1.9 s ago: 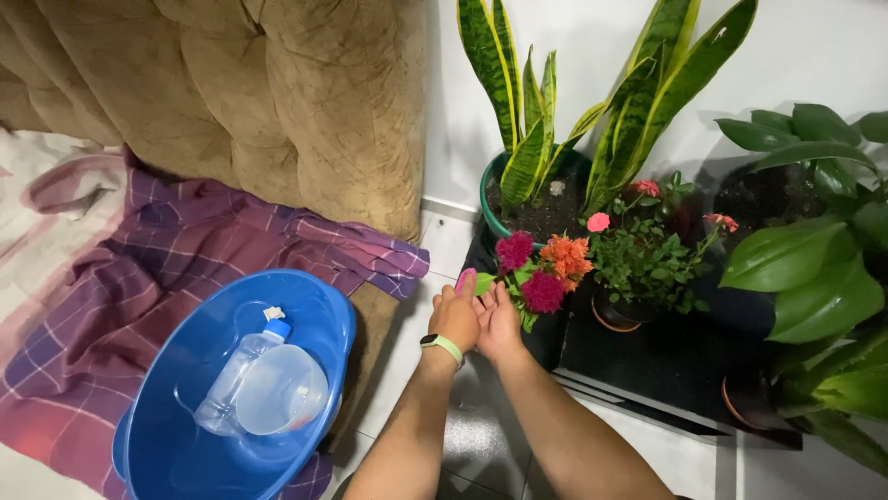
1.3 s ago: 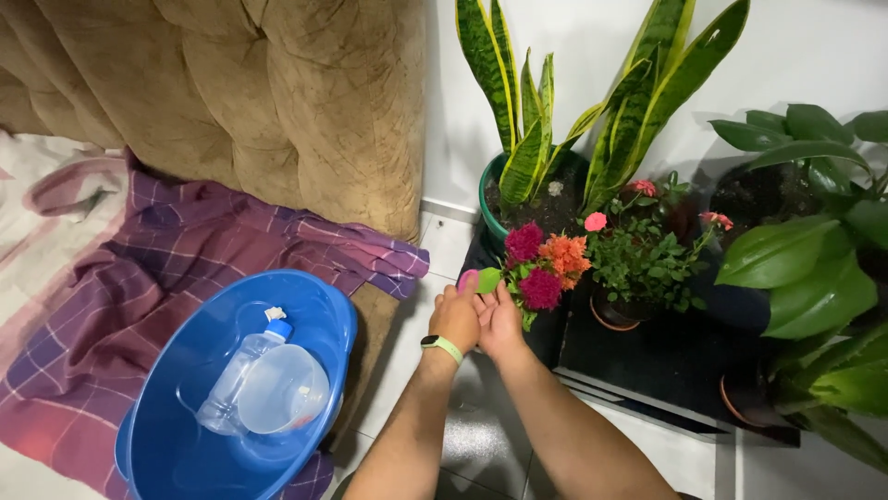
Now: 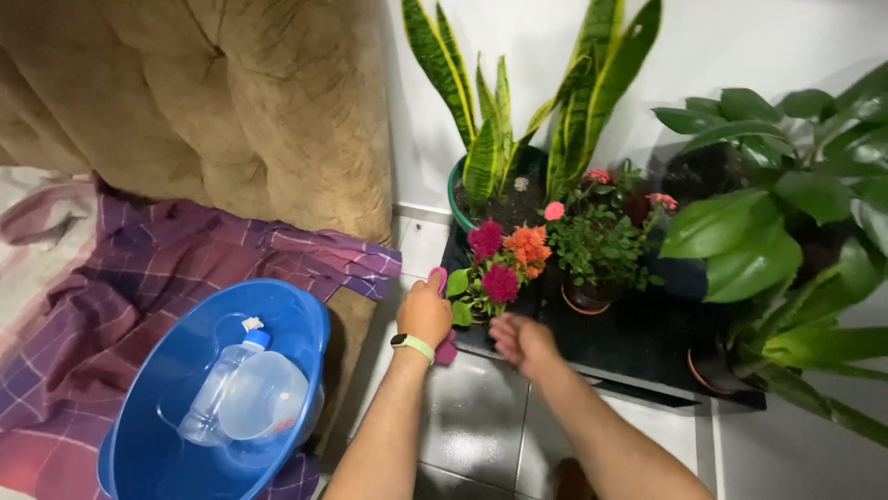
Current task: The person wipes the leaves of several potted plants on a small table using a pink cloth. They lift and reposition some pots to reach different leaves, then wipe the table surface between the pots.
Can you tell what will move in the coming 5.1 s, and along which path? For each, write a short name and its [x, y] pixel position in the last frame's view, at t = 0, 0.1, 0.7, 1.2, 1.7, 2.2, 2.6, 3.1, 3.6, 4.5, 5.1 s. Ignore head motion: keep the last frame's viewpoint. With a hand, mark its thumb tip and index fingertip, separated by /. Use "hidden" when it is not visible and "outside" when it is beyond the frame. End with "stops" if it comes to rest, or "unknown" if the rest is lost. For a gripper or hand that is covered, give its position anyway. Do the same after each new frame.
pink cloth: [444, 344] [448, 358] [505, 361] [489, 358] [491, 320] [497, 322] [501, 329] [503, 326] [500, 326] [500, 320] [505, 304]
left hand: [441, 303]/[439, 274] [449, 308]/[449, 287] [512, 340]/[516, 308] [496, 330]/[495, 301] [494, 325]/[495, 293] [494, 334]/[501, 305] [502, 338]/[510, 320] [501, 334]/[506, 306] [501, 331]/[507, 304] [500, 321]/[498, 295] [506, 315]/[504, 285]
right hand: [510, 319]/[499, 315] [526, 311]/[519, 306] [503, 303]/[505, 300] [505, 311]/[510, 303] [501, 314]/[509, 300] [510, 306]/[511, 298] [513, 305]/[512, 296] [514, 301]/[513, 295] [515, 304]/[513, 297] [527, 294]/[523, 288] [519, 281]/[522, 281]

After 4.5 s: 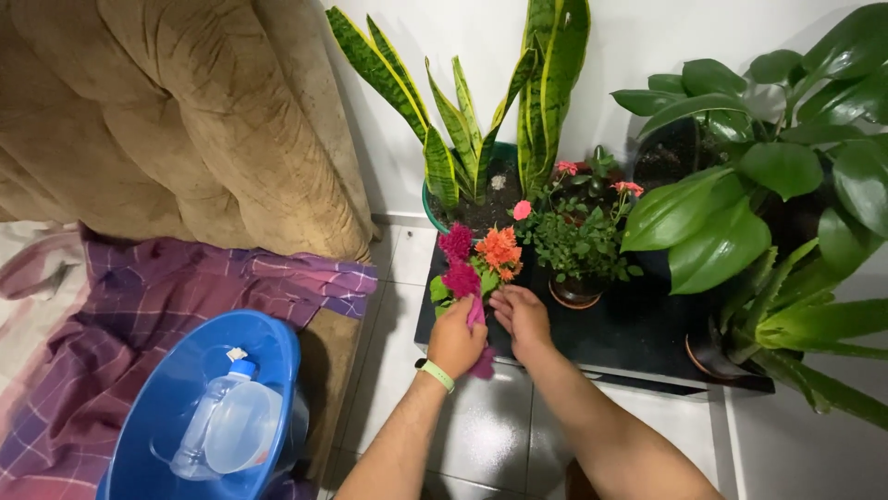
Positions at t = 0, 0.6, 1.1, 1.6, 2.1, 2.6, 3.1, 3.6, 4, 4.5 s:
pink cloth: [477, 322] [480, 306] [494, 305] [494, 306] [493, 305] [494, 306] [506, 371] [572, 394] [566, 332] [485, 340]
left hand: [477, 324]/[474, 297] [481, 317]/[477, 287] [492, 323]/[494, 292] [492, 326]/[494, 293] [492, 326]/[493, 293] [494, 323]/[495, 286] [511, 333]/[521, 317] [532, 335]/[524, 320] [592, 373]/[572, 335] [503, 367]/[490, 357]
right hand: [506, 293]/[502, 287] [495, 280]/[499, 280] [501, 288]/[500, 282] [499, 284]/[498, 279] [493, 296]/[489, 285] [506, 288]/[498, 280] [523, 304]/[517, 306] [601, 354]/[602, 348] [610, 351]/[616, 338] [565, 358]/[560, 350]

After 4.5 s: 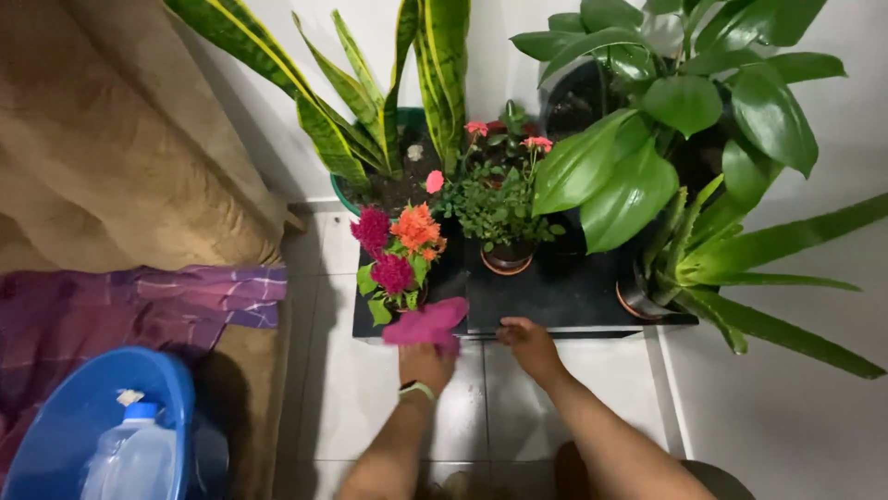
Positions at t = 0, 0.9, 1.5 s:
pink cloth: [427, 325] [434, 381] outside
left hand: [450, 349]/[436, 340] [419, 364]/[412, 346] outside
right hand: [507, 331]/[501, 323] [432, 357]/[422, 337] [116, 493]/[120, 394]

